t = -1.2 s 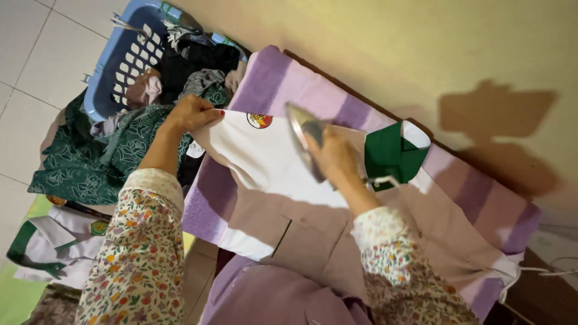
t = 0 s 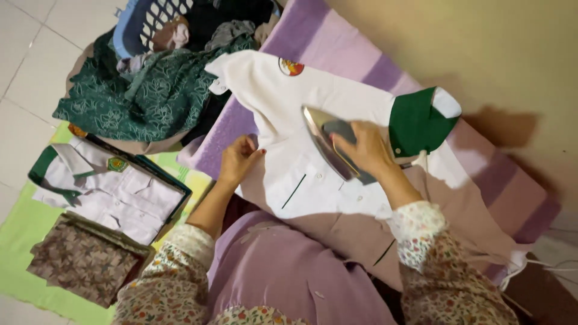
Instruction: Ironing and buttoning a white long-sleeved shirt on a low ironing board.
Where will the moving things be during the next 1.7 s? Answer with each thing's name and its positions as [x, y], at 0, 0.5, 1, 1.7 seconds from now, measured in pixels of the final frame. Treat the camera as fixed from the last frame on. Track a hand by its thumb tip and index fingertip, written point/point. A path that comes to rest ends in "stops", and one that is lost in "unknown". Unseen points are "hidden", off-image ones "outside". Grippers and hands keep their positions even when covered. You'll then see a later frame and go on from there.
clothes iron: [334, 144] [288, 154] [343, 218] [450, 185]
left hand: [262, 152]/[254, 153] [238, 173]/[231, 161] [291, 168]/[301, 148] [397, 180]/[408, 157]
right hand: [333, 138]/[348, 133] [279, 172]/[284, 152] [325, 224]/[340, 220] [456, 174]/[457, 176]

